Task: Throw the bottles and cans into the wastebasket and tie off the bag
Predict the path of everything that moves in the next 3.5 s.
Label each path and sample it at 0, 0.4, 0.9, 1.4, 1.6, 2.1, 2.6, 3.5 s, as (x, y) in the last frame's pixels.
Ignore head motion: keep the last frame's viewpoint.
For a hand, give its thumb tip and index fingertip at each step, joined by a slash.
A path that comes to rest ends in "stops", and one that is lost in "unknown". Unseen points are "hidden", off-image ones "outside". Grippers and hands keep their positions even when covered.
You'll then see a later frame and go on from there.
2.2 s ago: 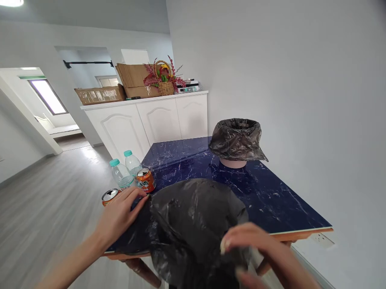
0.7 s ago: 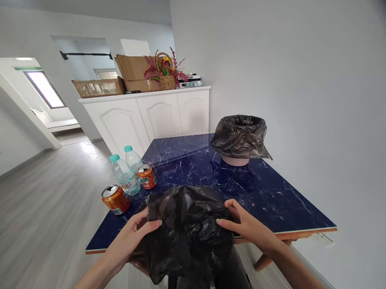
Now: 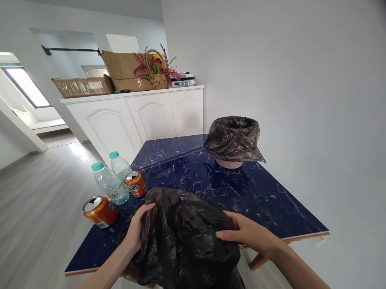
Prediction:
spare black trash bag: (184, 238) (196, 224) (197, 221) (196, 219) (199, 211) (192, 211) (190, 215) (193, 208)
right hand: (218, 232)/(207, 216) (231, 200)/(227, 197) (235, 196)/(240, 196) (217, 211)/(210, 194) (216, 210)/(213, 193) (215, 207)/(214, 190) (228, 226)/(221, 221) (217, 206)/(212, 192)

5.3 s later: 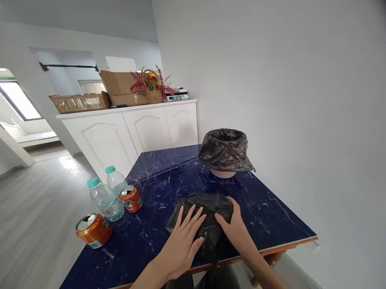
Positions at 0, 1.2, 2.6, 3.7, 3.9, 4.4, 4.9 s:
spare black trash bag: (205, 221) (203, 228) (227, 205) (244, 192) stops
left hand: (202, 241)/(209, 216) (186, 247)/(186, 242) (181, 216)/(183, 206) (182, 221)/(184, 207) (176, 233)/(180, 213) (170, 234)/(173, 213) (169, 234)/(172, 215)

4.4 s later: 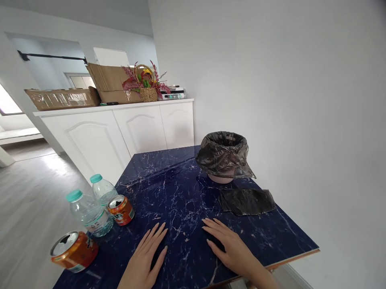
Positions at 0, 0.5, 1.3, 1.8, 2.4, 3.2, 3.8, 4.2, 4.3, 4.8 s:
pink wastebasket: (222, 169) (222, 169) (217, 173) (211, 175) (175, 218) (179, 227) stops
translucent black bin liner: (224, 156) (224, 156) (215, 159) (209, 161) (163, 219) (169, 227) stops
clear bottle with teal cap: (91, 214) (91, 214) (91, 214) (91, 214) (91, 214) (91, 214) (103, 196) (122, 167) (156, 181) (171, 190)
left hand: (165, 252)/(169, 228) (165, 252)/(168, 230) (160, 258)/(166, 238) (158, 258)/(164, 240) (154, 253)/(159, 238) (55, 229)/(50, 215) unknown
right hand: (209, 243)/(200, 227) (209, 239)/(202, 226) (216, 161)/(219, 148) (209, 154)/(213, 156) (201, 220)/(205, 184) (230, 232)/(226, 234) (229, 232)/(224, 232) stops

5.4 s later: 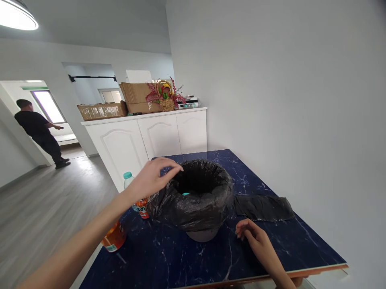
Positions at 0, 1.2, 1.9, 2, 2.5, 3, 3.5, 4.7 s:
clear bottle with teal cap: (129, 181) (189, 164) hidden hidden hidden hidden hidden hidden
orange soda can: (142, 209) (142, 209) (142, 209) (142, 209) (145, 174) (194, 184) stops
orange soda can: (113, 238) (113, 238) (113, 238) (113, 238) (113, 238) (113, 238) (114, 235) (203, 177)
left hand: (180, 168)/(182, 171) (176, 157)/(176, 144) (167, 161)/(173, 161) (153, 162)/(155, 161) (148, 177)/(144, 167) (167, 169)/(165, 152) (122, 231)/(123, 216) (161, 177)/(167, 190)
right hand: (242, 230)/(237, 228) (242, 229)/(237, 229) (242, 229)/(237, 229) (242, 230)/(237, 229) (242, 231)/(236, 230) (242, 230)/(237, 230) (242, 231)/(237, 230) (240, 216)/(235, 217)

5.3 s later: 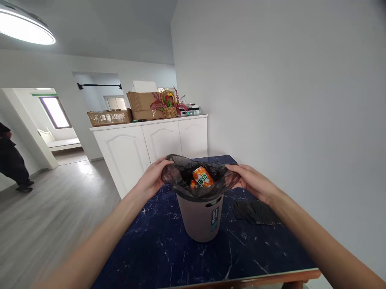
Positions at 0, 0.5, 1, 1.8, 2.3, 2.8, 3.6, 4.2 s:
translucent black bin liner: (200, 183) (198, 169) (192, 150) (54, 239) (92, 274) outside outside outside
left hand: (174, 162)/(174, 158) (177, 143)/(171, 144) (143, 111)/(139, 109) unknown
right hand: (224, 166)/(224, 174) (219, 145)/(217, 149) (231, 100)/(233, 107) (159, 122)/(168, 133) (171, 203)/(177, 210) (202, 249)/(194, 228) outside/(123, 271) (105, 277)/outside

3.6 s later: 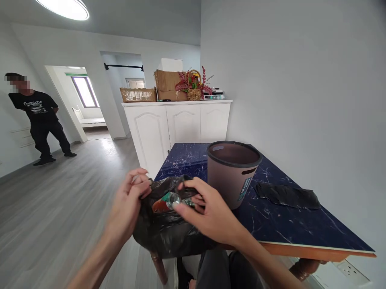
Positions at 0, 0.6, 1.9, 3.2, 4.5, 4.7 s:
translucent black bin liner: (172, 221) (185, 224) (189, 211) (189, 226) (193, 229) (191, 230)
left hand: (153, 181)/(147, 176) (174, 215)/(165, 181) (160, 172)/(153, 186) (183, 192)/(181, 190) (185, 210)/(183, 189) (187, 213)/(160, 179)
right hand: (176, 206)/(178, 193) (163, 195)/(168, 206) (229, 217)/(231, 201) (182, 200)/(186, 206) (163, 201)/(163, 207) (185, 178)/(172, 190)

